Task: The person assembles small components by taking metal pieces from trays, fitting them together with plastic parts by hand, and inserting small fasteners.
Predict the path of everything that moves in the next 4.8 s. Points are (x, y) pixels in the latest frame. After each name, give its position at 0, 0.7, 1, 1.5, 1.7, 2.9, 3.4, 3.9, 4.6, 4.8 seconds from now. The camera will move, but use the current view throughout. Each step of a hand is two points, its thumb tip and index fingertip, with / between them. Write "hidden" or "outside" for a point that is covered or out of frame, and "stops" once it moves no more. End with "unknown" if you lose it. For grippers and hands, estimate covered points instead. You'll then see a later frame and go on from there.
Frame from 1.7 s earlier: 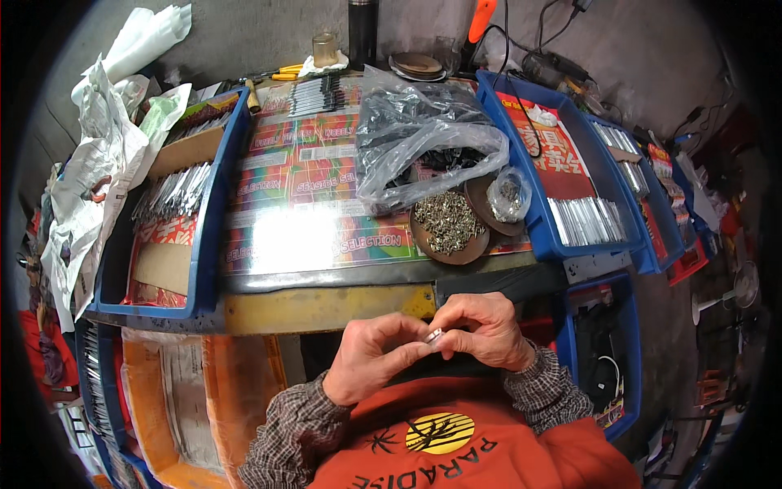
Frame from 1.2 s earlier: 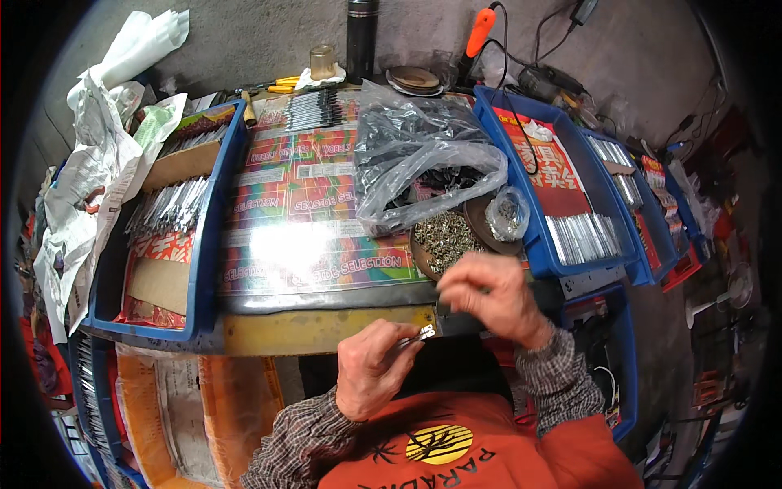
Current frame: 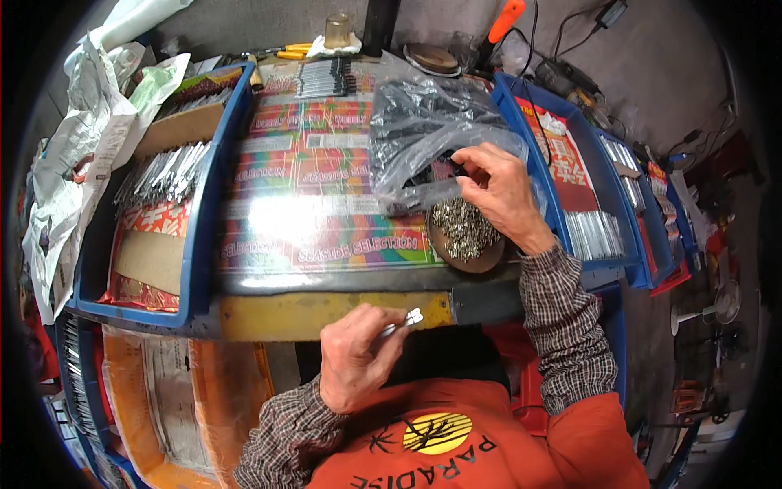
silver metal strips: (398, 324) (422, 347) (424, 354) (421, 365) (429, 369) (429, 385) stops
black plastic clip part: hidden (456, 326) (450, 335) (444, 352) (444, 359) (442, 381) stops
left hand: (400, 329)/(399, 320) (415, 352)/(420, 341) (422, 355)/(428, 345) (423, 366)/(427, 356) (424, 373)/(430, 361) (428, 390)/(429, 380) stops
right hand: (463, 180)/(460, 161) (457, 331)/(449, 314) (455, 335)/(446, 323) (447, 348)/(437, 342) (447, 358)/(438, 352) (439, 386)/(438, 375) (437, 387)/(435, 374) stops

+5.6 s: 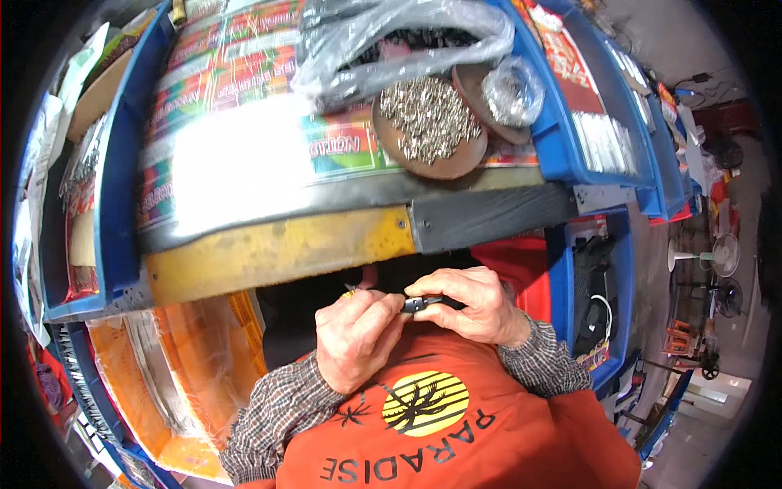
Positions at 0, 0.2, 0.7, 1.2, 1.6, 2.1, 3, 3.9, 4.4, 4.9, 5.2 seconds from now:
black plastic clip part: (420, 302) (414, 289) (386, 276) (394, 278) (395, 283) (398, 293) (405, 302) (408, 293) (412, 291) (410, 303) (408, 308)
small metal rivet: hidden hidden hidden hidden (444, 178) (404, 287) (407, 297) hidden hidden hidden hidden
left hand: (397, 314)/(399, 302) (389, 301)/(391, 288) (369, 286)/(367, 272) (372, 292)/(370, 280) (375, 296)/(370, 287) (384, 304)/(381, 290) (392, 313)/(391, 298) (388, 305)/(393, 293) (387, 307)/(392, 293) (391, 315)/(395, 299) (392, 315)/(398, 301)
right hand: (418, 312)/(415, 287) (451, 245)/(455, 220) (450, 184)/(451, 152) (452, 185)/(453, 165) (455, 181)/(458, 171) (414, 283)/(419, 274) (422, 298)/(419, 287) (415, 293)/(414, 284) (407, 294)/(394, 287) (416, 300)/(404, 292) (408, 297)/(409, 296)

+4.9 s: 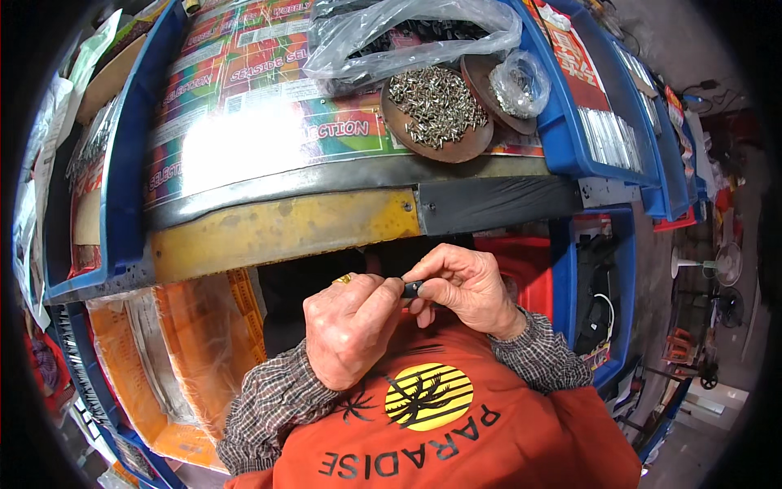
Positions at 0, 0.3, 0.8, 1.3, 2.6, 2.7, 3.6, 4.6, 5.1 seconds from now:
black plastic clip part: (413, 289) (410, 295) (418, 268) (399, 257) (400, 276) (402, 276) (409, 270) (292, 115) (265, 18)
left hand: (394, 301)/(398, 284) (394, 302)/(401, 287) (398, 284)/(402, 270) (375, 277)/(377, 260) (391, 289)/(386, 276) (391, 289)/(386, 276) (389, 287)/(391, 271) (281, 135)/(276, 118) (246, 30)/(249, 19)
right hand: (419, 286)/(407, 278) (411, 284)/(412, 283) (429, 257)/(436, 244) (455, 177)/(461, 142) (413, 276)/(422, 263) (413, 277)/(422, 265) (413, 269)/(406, 257) (432, 210)/(432, 186) (422, 237)/(426, 214)

